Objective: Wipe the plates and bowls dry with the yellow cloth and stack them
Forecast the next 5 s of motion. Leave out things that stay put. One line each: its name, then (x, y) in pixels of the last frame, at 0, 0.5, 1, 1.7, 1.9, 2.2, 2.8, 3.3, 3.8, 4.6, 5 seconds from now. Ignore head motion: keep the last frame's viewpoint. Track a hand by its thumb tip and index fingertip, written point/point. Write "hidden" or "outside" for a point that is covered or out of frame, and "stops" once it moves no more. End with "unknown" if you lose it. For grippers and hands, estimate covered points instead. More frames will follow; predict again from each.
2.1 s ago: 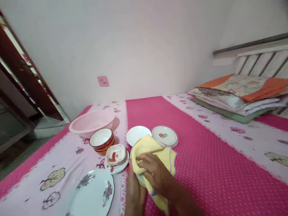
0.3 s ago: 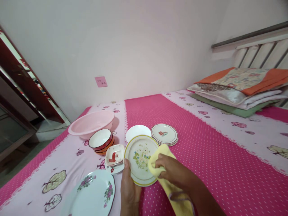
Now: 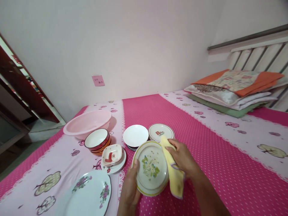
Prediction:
yellow cloth: (174, 170) (163, 171) (173, 189) (158, 176) (146, 174) (149, 172) (160, 174) (140, 174) (167, 174) (137, 174) (168, 172)
yellow-rimmed plate with green pattern: (152, 168) (161, 182) (162, 196) (140, 163) (133, 157) (136, 155) (141, 170) (128, 155) (146, 174) (122, 153) (145, 169)
left hand: (139, 159)/(144, 151) (154, 166)/(157, 159) (153, 169)/(158, 164) (123, 158)/(128, 149) (115, 160)/(123, 152) (122, 157)/(122, 151) (130, 159)/(130, 153) (118, 158)/(114, 152) (130, 160)/(132, 152) (111, 158)/(112, 156) (129, 159)/(129, 156)
right hand: (167, 146)/(162, 142) (157, 159)/(151, 147) (152, 170)/(154, 164) (152, 149)/(149, 142) (147, 150)/(143, 145) (149, 150)/(146, 146) (151, 157)/(146, 146) (140, 157)/(136, 154) (157, 162)/(150, 154) (136, 157)/(131, 154) (157, 158)/(152, 149)

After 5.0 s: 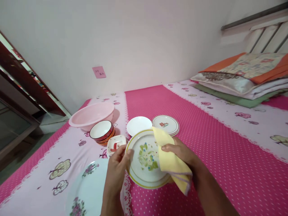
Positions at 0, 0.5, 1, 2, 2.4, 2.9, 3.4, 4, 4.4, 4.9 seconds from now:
yellow cloth: (172, 161) (161, 159) (147, 165) (181, 142) (179, 141) (182, 139) (180, 137) (173, 135) (168, 136) (169, 161)
yellow-rimmed plate with green pattern: (148, 158) (139, 153) (127, 141) (173, 126) (170, 127) (170, 126) (166, 124) stops
left hand: (133, 149)/(132, 146) (125, 143)/(125, 140) (116, 151)/(115, 146) (146, 144)/(147, 144) (148, 144)/(148, 145) (148, 144)/(149, 144) (149, 145)/(151, 145) (151, 145)/(153, 146) (153, 145)/(154, 147) (153, 148)/(155, 161)
right hand: (161, 148)/(155, 139) (153, 142)/(148, 139) (139, 151)/(133, 150) (180, 133)/(179, 133) (176, 132)/(175, 133) (185, 129)/(188, 129) (181, 129)/(181, 128) (176, 135)/(171, 127) (172, 140)/(165, 133) (162, 145)/(160, 143)

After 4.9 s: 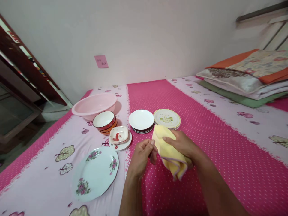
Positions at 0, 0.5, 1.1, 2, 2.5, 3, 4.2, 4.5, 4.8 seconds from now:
yellow cloth: (169, 151) (157, 179) (165, 176) (163, 164) (170, 160) stops
left hand: (155, 138)/(156, 150) (157, 140)/(156, 149) (150, 140)/(152, 141) (155, 143)/(151, 138) (150, 143)/(145, 128) (152, 138)/(144, 129) (158, 139)/(155, 133) (148, 136)/(144, 133) (133, 139)/(130, 136)
right hand: (163, 137)/(161, 135) (149, 154)/(148, 154) (155, 153)/(152, 154) (153, 165)/(151, 164) (150, 169)/(148, 171) (146, 185)/(138, 189) (145, 169)/(147, 158) (144, 180)/(145, 162) (150, 158)/(148, 156)

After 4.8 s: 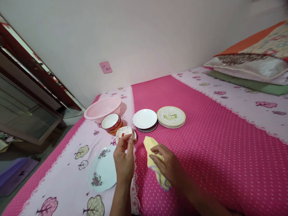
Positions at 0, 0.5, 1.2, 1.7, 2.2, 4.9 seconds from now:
pale blue plate with purple flowers: (104, 168) (104, 168) (104, 168) (104, 168) (104, 168) (150, 140)
left hand: (134, 138)/(132, 136) (150, 146)/(147, 140) (147, 155)/(148, 143) (147, 157)/(151, 166) (131, 165)/(133, 170) (137, 134)/(138, 129)
right hand: (151, 155)/(150, 153) (147, 163)/(153, 172) (149, 193)/(151, 175) (162, 156)/(169, 169) (158, 149)/(165, 161) unknown

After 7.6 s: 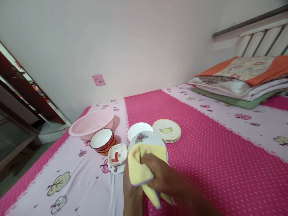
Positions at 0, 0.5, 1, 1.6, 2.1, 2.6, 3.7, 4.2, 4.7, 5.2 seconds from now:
yellow cloth: (146, 166) (178, 142) (162, 156) (176, 166) (158, 165) (169, 169) (167, 164) (155, 165) (160, 151) (158, 168)
pale blue plate with purple flowers: (148, 154) (149, 164) (164, 179) (155, 175) (136, 152) (148, 173) (144, 163) (134, 153) (151, 160) (141, 151)
left hand: (136, 154)/(138, 148) (140, 155)/(138, 150) (159, 164)/(159, 156) (144, 161)/(142, 154) (122, 155)/(119, 148) (137, 161)/(138, 157) (129, 152)/(127, 148) (119, 154)/(117, 147) (135, 151)/(138, 146) (123, 153)/(127, 147)
right hand: (145, 181)/(142, 175) (176, 138)/(174, 136) (161, 160)/(157, 140) (159, 156)/(157, 149) (154, 151)/(148, 141) (160, 160)/(154, 153) (160, 154)/(154, 140) (150, 151)/(148, 143) (154, 144)/(153, 135) (149, 179)/(142, 174)

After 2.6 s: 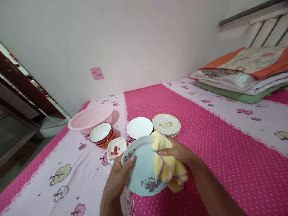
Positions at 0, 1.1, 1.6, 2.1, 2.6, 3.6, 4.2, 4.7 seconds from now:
yellow cloth: (167, 162) (165, 157) (153, 158) (158, 145) (156, 162) (158, 165) (167, 176) (167, 176)
pale blue plate with purple flowers: (146, 166) (142, 156) (133, 147) (150, 154) (140, 145) (146, 150) (127, 148) (132, 147)
left hand: (135, 155)/(137, 151) (127, 146)/(126, 142) (117, 147)/(115, 141) (134, 145)/(137, 140) (122, 147)/(126, 141) (132, 145)/(134, 143) (106, 150)/(112, 141) (112, 147)/(116, 139)
right hand: (158, 153)/(153, 146) (158, 148)/(153, 134) (149, 145)/(146, 137) (152, 138)/(152, 129) (147, 172)/(141, 166) (147, 171)/(142, 166) (155, 164)/(152, 163) (149, 142)/(150, 148)

